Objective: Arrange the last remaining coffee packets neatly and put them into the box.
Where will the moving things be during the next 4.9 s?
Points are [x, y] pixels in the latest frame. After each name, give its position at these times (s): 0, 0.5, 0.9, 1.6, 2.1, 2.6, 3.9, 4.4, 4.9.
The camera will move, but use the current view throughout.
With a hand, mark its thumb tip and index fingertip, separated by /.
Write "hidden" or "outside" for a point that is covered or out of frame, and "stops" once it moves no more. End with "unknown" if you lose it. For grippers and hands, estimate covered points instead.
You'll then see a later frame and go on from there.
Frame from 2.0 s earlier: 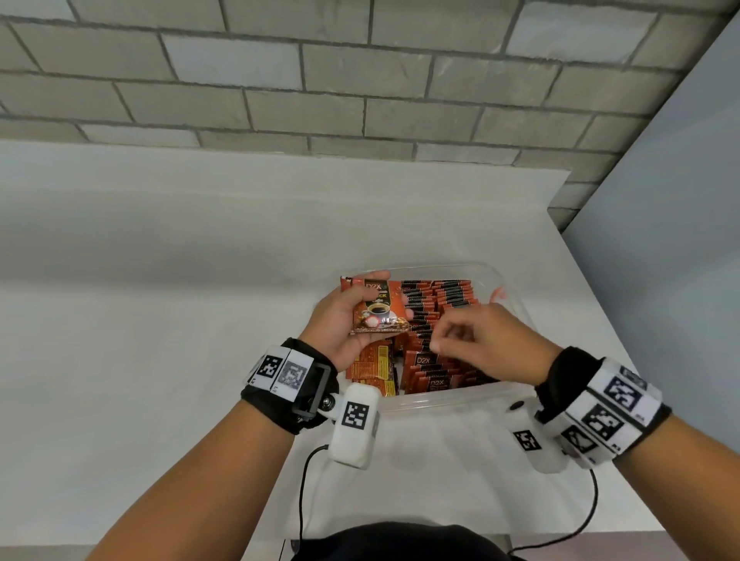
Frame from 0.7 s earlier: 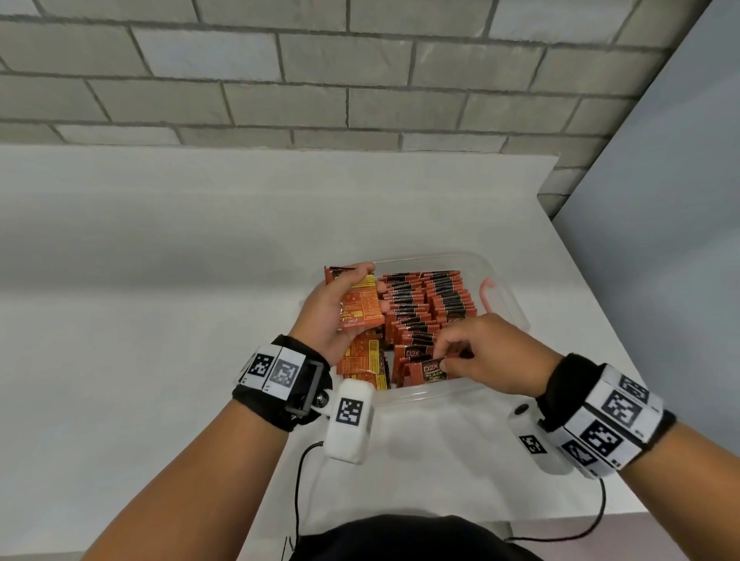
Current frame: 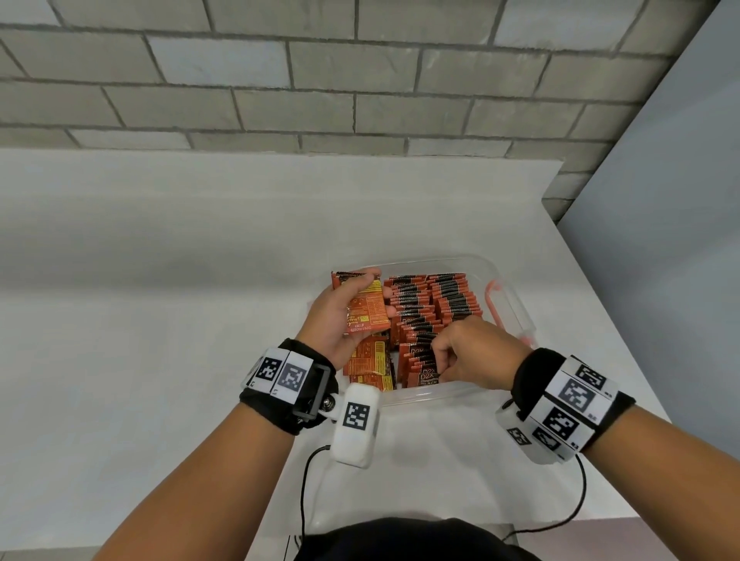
orange coffee packet: [367, 308] [389, 309] [425, 295] [429, 308] [439, 364] [427, 374] hidden hidden hidden
orange coffee packet: hidden hidden [390, 313] [389, 285] [352, 292] [353, 291] [423, 284] [429, 275] [439, 357]
left hand: [371, 275]/[382, 271] [387, 286]/[399, 276] [405, 268]/[422, 279] [414, 289]/[419, 272] [362, 268]/[375, 262] [364, 267]/[375, 262] [423, 273]/[413, 272] [424, 281]/[424, 266] [394, 287]/[402, 303]
right hand: [438, 375]/[440, 377] [445, 301]/[440, 294] [440, 287]/[441, 275] [439, 291]/[426, 279] [443, 351]/[436, 351] [437, 367]/[431, 368] [428, 278]/[432, 271] [455, 272]/[442, 239] [447, 339]/[434, 337]

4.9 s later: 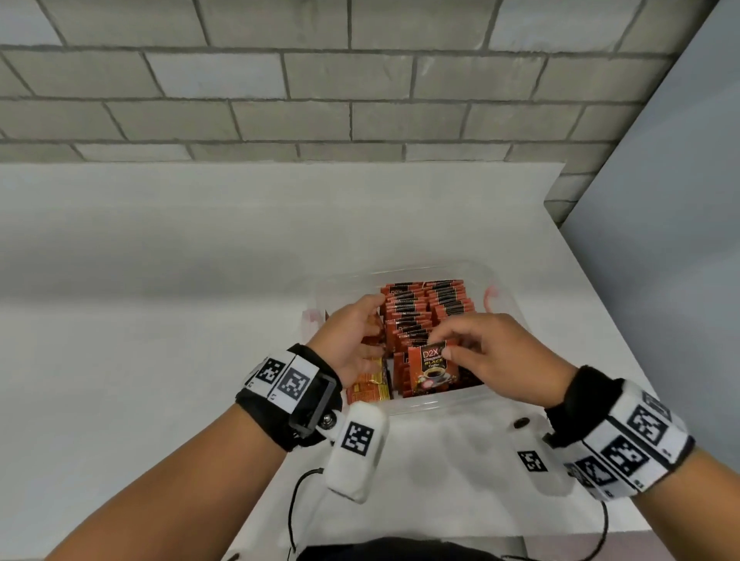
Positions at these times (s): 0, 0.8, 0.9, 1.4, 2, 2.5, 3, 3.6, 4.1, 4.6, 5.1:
orange coffee packet: [432, 368] [423, 388] [420, 387] [418, 389] hidden hidden hidden hidden hidden hidden hidden
left hand: [388, 297]/[396, 312] [402, 312]/[410, 334] [403, 315]/[410, 336] [403, 320]/[409, 342] [400, 308]/[413, 336] [399, 304]/[407, 339] [398, 299]/[407, 337] [400, 293]/[415, 330] [391, 290]/[411, 322] [378, 284]/[400, 317] [376, 283]/[398, 314]
right hand: [441, 350]/[427, 348] [431, 382]/[424, 381] [431, 382]/[427, 381] [433, 384]/[433, 388] [432, 356]/[437, 367] [433, 353]/[429, 352] [433, 343]/[424, 334] [430, 299]/[420, 318] [418, 323]/[411, 332] [417, 321]/[403, 311] [412, 309]/[397, 288]

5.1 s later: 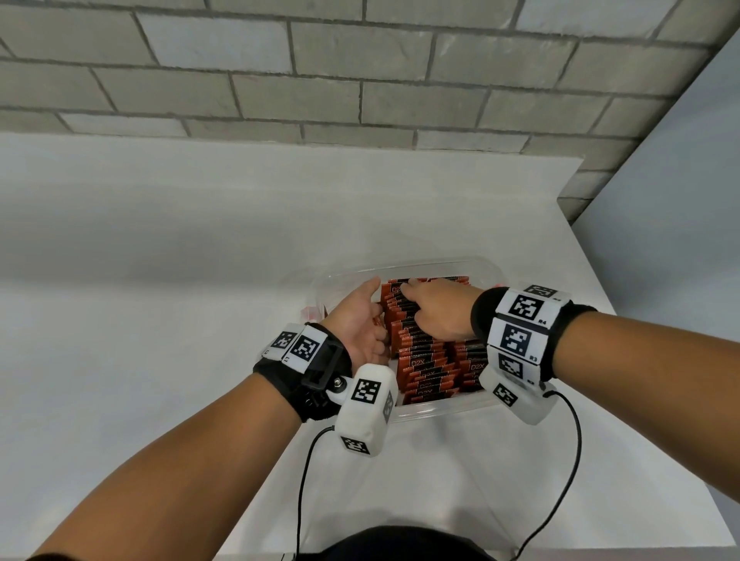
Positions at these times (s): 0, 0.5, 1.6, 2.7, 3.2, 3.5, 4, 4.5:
bunch of orange coffee packets: [351, 321] [351, 321] [351, 321] [351, 321] [351, 321] [351, 321] [351, 321] [327, 365]
left hand: [382, 281]/[403, 314] [385, 276]/[401, 309] [400, 285]/[419, 326] [403, 297]/[407, 333] [402, 293]/[413, 330] [282, 253]/[310, 273] [311, 339]/[311, 331] [311, 339]/[310, 333]
right hand: [420, 311]/[404, 287] [423, 304]/[409, 300] [471, 328]/[452, 304] [487, 363]/[482, 374] [487, 341]/[482, 349] [414, 327]/[401, 302] [345, 335]/[352, 344] [351, 339]/[360, 335]

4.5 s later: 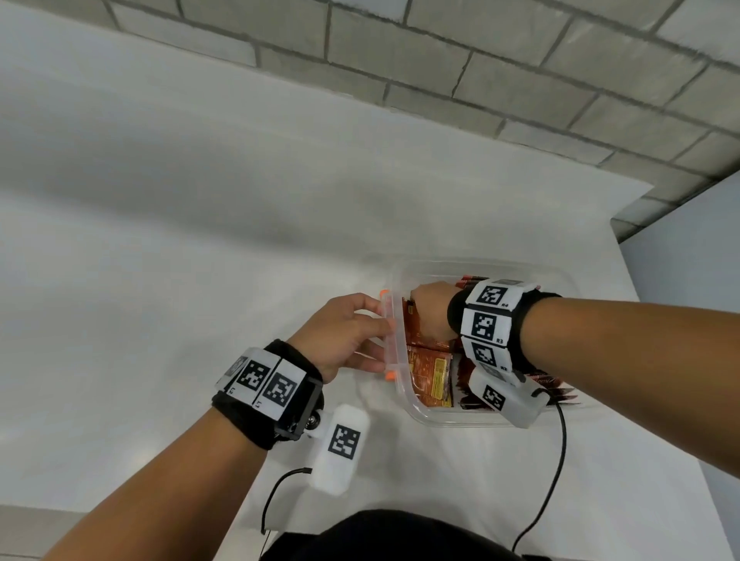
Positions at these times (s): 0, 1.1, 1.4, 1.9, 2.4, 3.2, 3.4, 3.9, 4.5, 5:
bunch of orange coffee packets: [428, 361] [431, 356] [487, 301] [549, 280] [556, 300] [556, 303] [548, 304] [539, 299] [535, 302] [542, 309]
left hand: [393, 326]/[391, 318] [394, 320]/[389, 313] [377, 268]/[369, 273] [532, 287]/[521, 263] [524, 305]/[528, 290] [575, 311]/[576, 287] [565, 304]/[553, 262] [552, 300]/[541, 252] [538, 305]/[532, 263] [540, 333]/[546, 280]
right hand: [418, 329]/[427, 326] [421, 340]/[419, 323] [486, 288]/[490, 274] [562, 268]/[545, 245] [584, 287]/[573, 270] [574, 293]/[547, 268] [584, 290]/[549, 259] [565, 302]/[585, 289] [562, 315]/[586, 240] [571, 311]/[560, 281]

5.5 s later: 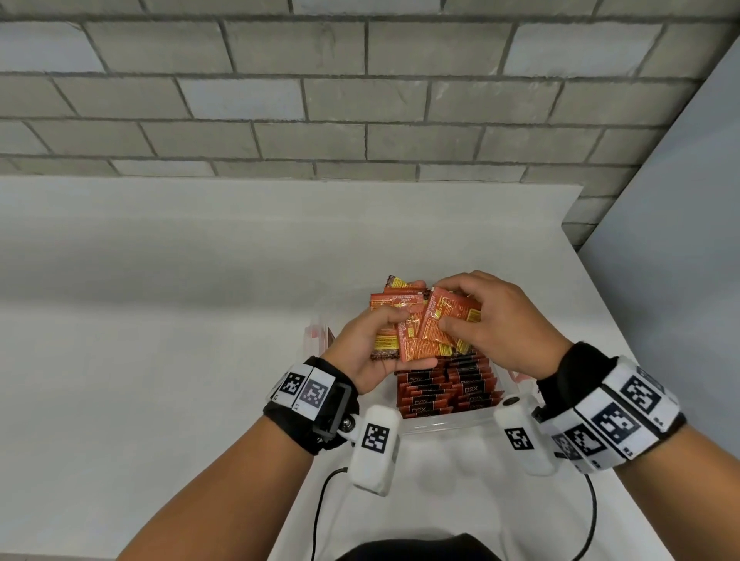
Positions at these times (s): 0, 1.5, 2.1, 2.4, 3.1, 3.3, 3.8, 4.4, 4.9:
bunch of orange coffee packets: [422, 319] [419, 306] [420, 308] [422, 307] [429, 299] [441, 300] [407, 299] [426, 323] [413, 348]
left hand: [412, 312]/[425, 289] [414, 310]/[413, 290] [399, 301]/[408, 293] [407, 307]/[414, 288] [379, 291]/[395, 291] [402, 290]/[411, 302] [436, 302]/[447, 285] [446, 314]/[457, 302] [432, 342]/[447, 338]
right hand: [438, 316]/[431, 283] [448, 301]/[445, 290] [448, 299]/[448, 289] [445, 304]/[439, 289] [452, 294]/[444, 281] [455, 293]/[446, 280] [409, 294]/[395, 282] [403, 368]/[403, 245] [397, 395]/[395, 278]

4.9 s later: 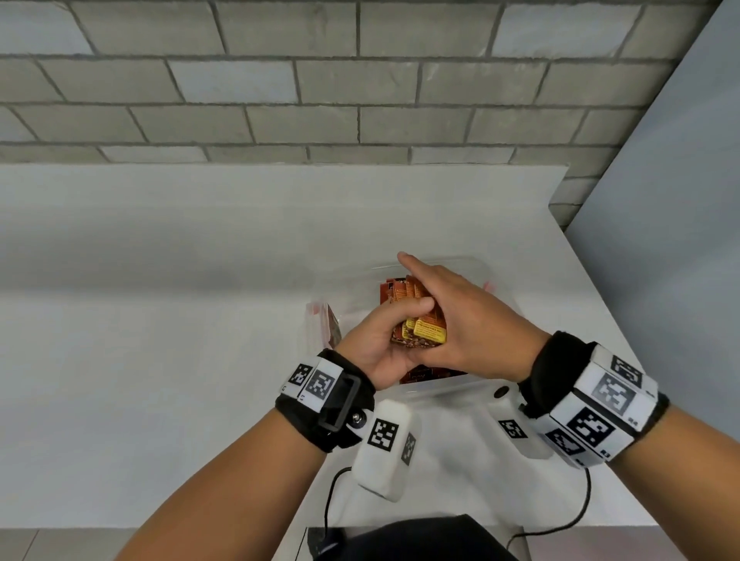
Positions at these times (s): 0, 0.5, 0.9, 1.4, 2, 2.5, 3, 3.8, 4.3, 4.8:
bunch of orange coffee packets: [414, 312] [400, 306] [381, 308] [374, 287] [377, 297] [337, 293] [338, 296] [339, 297] [353, 299] [391, 302]
orange coffee packet: hidden [418, 300] [409, 308] [418, 288] [438, 277] [430, 362] [417, 372] [415, 374] hidden hidden
orange coffee packet: hidden hidden hidden hidden [381, 293] [338, 288] [339, 292] [340, 293] [357, 292] [419, 287]
left hand: [432, 305]/[446, 301] [410, 294]/[423, 272] [404, 286]/[414, 273] [403, 286]/[398, 252] [392, 287]/[393, 258] [343, 277]/[346, 259] [345, 281]/[348, 263] [345, 281]/[348, 264] [371, 291]/[369, 261] [415, 269]/[431, 266]
right hand: [400, 357]/[395, 247] [417, 298]/[418, 262] [419, 331]/[415, 325] [427, 303]/[431, 292] [452, 279]/[449, 274] [433, 350]/[423, 357] [422, 364]/[415, 373] [424, 371]/[417, 372] [418, 338]/[433, 338] [431, 295]/[429, 260]

